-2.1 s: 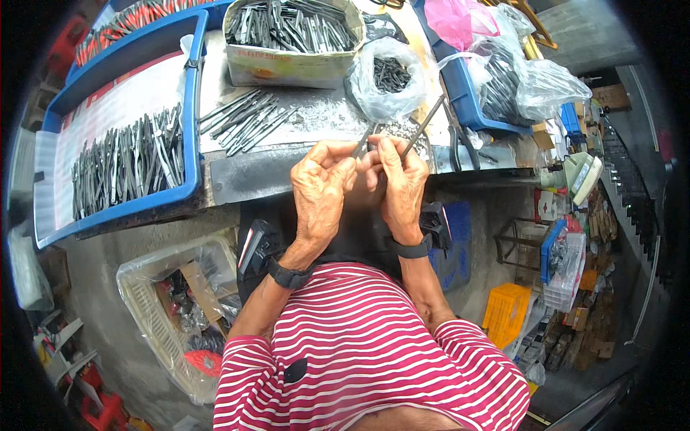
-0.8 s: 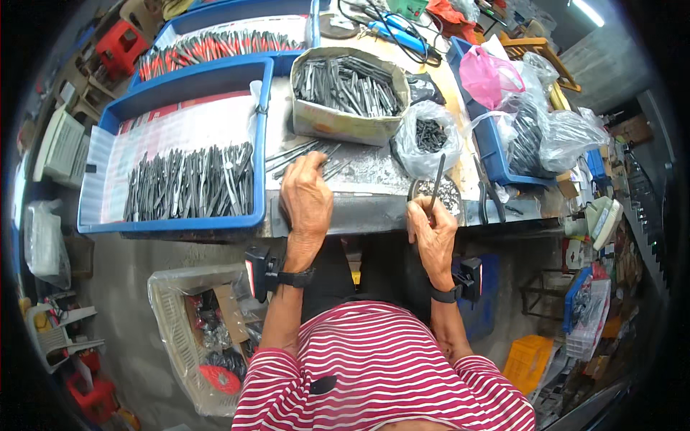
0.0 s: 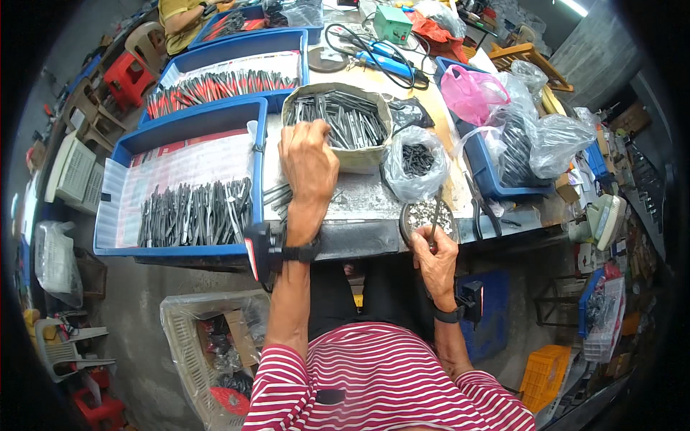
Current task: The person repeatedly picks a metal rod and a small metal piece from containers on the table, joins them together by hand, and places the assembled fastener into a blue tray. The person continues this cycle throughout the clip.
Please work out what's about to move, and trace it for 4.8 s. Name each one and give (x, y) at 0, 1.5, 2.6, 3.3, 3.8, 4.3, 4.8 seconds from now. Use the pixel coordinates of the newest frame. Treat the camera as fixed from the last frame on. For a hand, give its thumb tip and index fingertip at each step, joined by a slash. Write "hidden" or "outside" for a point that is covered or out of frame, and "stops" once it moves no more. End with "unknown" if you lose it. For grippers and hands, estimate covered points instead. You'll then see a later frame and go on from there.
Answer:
black-handled screwdriver-like tool: (433, 231) (431, 244) (436, 248) (433, 250) (429, 252) (432, 248) (432, 236)
dark metal rod: hidden hidden (353, 244) (366, 255) (367, 269) (375, 274) (384, 277)
left hand: (320, 137)/(325, 131) (327, 123)/(339, 117) (354, 219)/(347, 197) (371, 250)/(372, 232) (375, 259)/(376, 241) (384, 266)/(384, 250) (396, 270)/(396, 257)
right hand: (414, 235)/(414, 239) (430, 251)/(432, 240) (428, 254)/(436, 242) (427, 253)/(435, 240) (425, 256)/(429, 242) (426, 252)/(430, 246) (426, 249)/(432, 244)

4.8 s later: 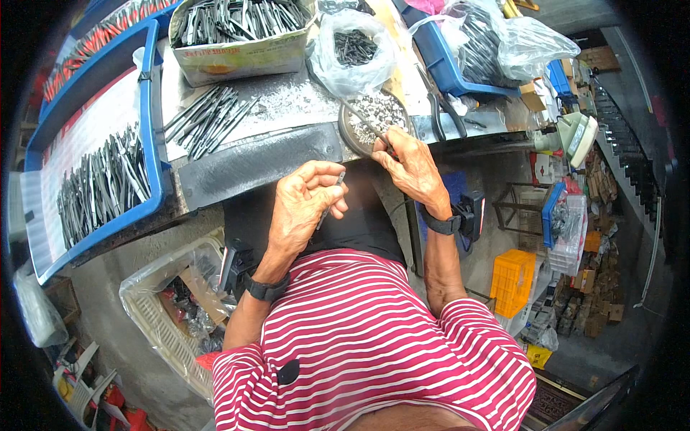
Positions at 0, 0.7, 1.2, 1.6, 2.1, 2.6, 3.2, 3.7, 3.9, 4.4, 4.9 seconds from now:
black-handled screwdriver-like tool: (383, 139) (417, 125) (407, 129) (397, 130) (389, 135) (384, 137) (384, 138) (392, 147) (412, 147) (422, 148) (399, 151)
dark metal rod: (330, 198) (346, 161) (345, 156) (350, 154) (351, 155) (347, 152) (346, 156) (339, 153) (341, 153) (330, 152) (333, 157)
tiny silver metal piece: hidden (382, 133) (375, 135) (363, 143) (358, 147) (354, 145) (352, 148) hidden hidden hidden hidden
left hand: (343, 187)/(341, 170) (351, 161)/(349, 150) (351, 154)/(348, 144) (351, 151)/(351, 142) (352, 158)/(351, 145) (350, 159)/(345, 148) (347, 161)/(345, 155) (337, 156)/(339, 150) (339, 159)/(340, 150) (333, 157)/(333, 148) (333, 159)/(335, 148)
right hand: (378, 155)/(385, 149) (387, 130)/(385, 129) (379, 134)/(379, 131) (371, 143)/(369, 133) (365, 147)/(365, 137) (360, 148)/(362, 137) (356, 150)/(362, 135) (370, 155)/(366, 134) (389, 152)/(386, 136) (403, 150)/(401, 140) (391, 157)/(393, 143)

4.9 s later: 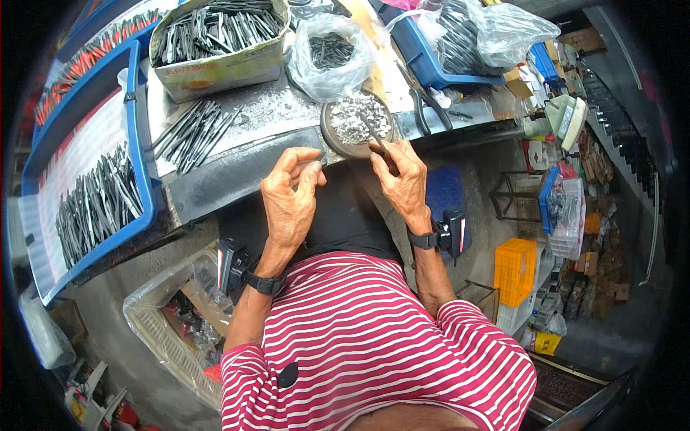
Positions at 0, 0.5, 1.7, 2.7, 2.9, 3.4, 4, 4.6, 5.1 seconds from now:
black-handled screwdriver-like tool: (384, 150) (392, 152) (363, 149) (354, 130) (346, 141) (374, 61) (329, 39) (340, 37) (349, 67)
dark metal rod: (317, 161) (317, 164) (319, 157) (305, 146) (304, 147) (307, 148) (309, 150) (307, 148) (300, 143)
right hand: (377, 156)/(377, 142) (375, 156)/(375, 149) (325, 160)/(331, 149) (312, 142)/(319, 116) (311, 138)/(316, 114) (350, 64)/(347, 57) (328, 50)/(340, 54) (328, 46)/(337, 49) (335, 71)/(339, 67)

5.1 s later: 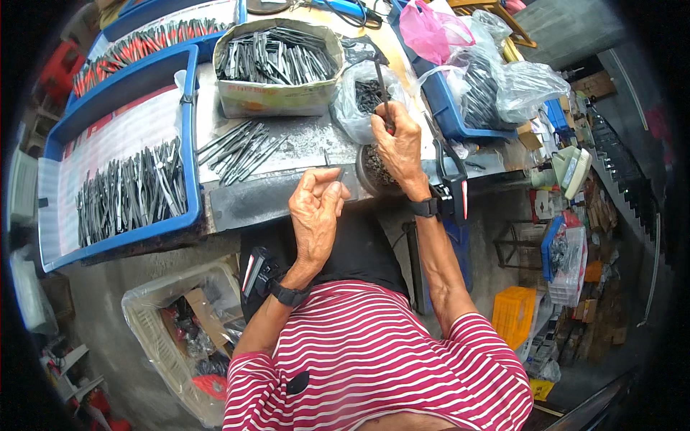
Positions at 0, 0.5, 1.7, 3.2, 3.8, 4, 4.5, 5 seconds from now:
black-handled screwdriver-like tool: (387, 114) (370, 193) (407, 176) (398, 184) (403, 173) (404, 164) (419, 154) (432, 163)
dark metal rod: (339, 177) (339, 182) (360, 198) (355, 201) (342, 181) (335, 179) (338, 184) (340, 184)
small black tip piece: hidden hidden (369, 193) (362, 196) (349, 175) (345, 168) (347, 176) (349, 177)
left hand: (337, 181)/(338, 173) (340, 188)/(333, 176) (357, 204)/(356, 193) (354, 202)/(354, 197) (342, 186)/(340, 177) (335, 181)/(335, 175) stops
right hand: (374, 116)/(378, 113) (355, 198)/(355, 191) (381, 172)/(377, 169) (371, 178)/(371, 179) (376, 166)/(371, 164) (405, 157)/(393, 140) (393, 155)/(388, 130) (402, 157)/(399, 148)

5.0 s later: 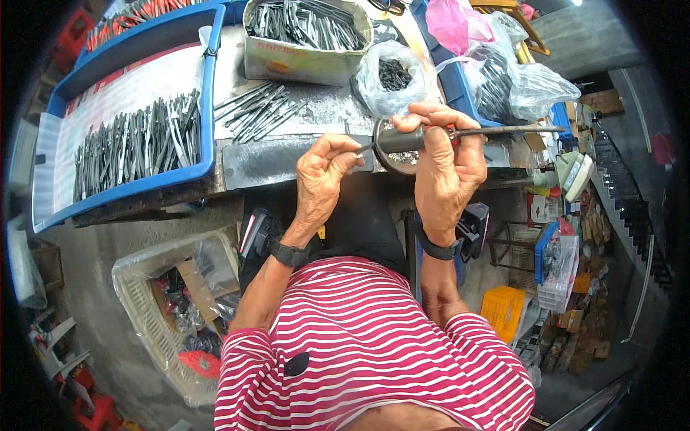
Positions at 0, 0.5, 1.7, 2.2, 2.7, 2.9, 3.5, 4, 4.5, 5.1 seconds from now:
black-handled screwdriver-like tool: (458, 134) (488, 132) (421, 154) (402, 163) (393, 158) (398, 157) (352, 112) (345, 110) (344, 116) (378, 130)
dark metal rod: (358, 152) (357, 143) (375, 163) (376, 172) (358, 149) (296, 110) hidden hidden hidden hidden
small black tip piece: (368, 147) (366, 135) (382, 150) hidden hidden hidden hidden hidden hidden hidden
left hand: (354, 154)/(354, 148) (358, 145)/(356, 138) (375, 167)/(377, 156) (373, 175)/(378, 164) (350, 156)/(357, 143) (290, 115)/(298, 104) (259, 114)/(267, 96) (276, 72)/(282, 61) (292, 20)/(294, 14) (310, 21)/(307, 18)
right hand: (430, 125)/(428, 116) (487, 126)/(482, 105) (393, 154)/(395, 144) (384, 160)/(382, 165) (381, 156)/(371, 170) (380, 158)/(375, 165) (346, 127)/(354, 120) (341, 127)/(352, 118) (347, 128)/(351, 118) (362, 141)/(366, 135)

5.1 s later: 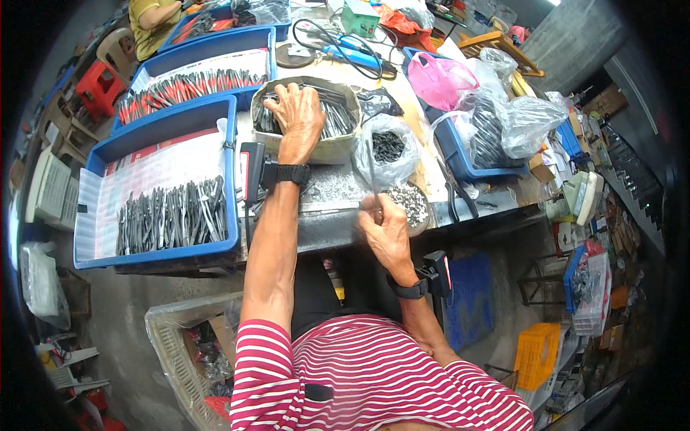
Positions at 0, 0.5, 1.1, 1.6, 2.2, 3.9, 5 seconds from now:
black-handled screwdriver-like tool: (376, 201) (403, 203) (409, 210) (410, 210) (411, 215) (407, 221) (406, 224)
dark metal rod: hidden hidden (332, 109) (349, 174) (378, 237) (379, 245) (377, 244)
left hand: (310, 105)/(307, 103) (316, 104)/(315, 102) (333, 111)/(331, 102) (349, 178)/(349, 164) (377, 242)/(380, 235) (376, 248)/(380, 247) (376, 248)/(380, 246)
right hand: (363, 213)/(367, 207) (382, 210)/(383, 203) (393, 214)/(384, 204) (396, 208)/(386, 205) (397, 213)/(389, 217) (389, 222)/(384, 230) (389, 221)/(384, 229)

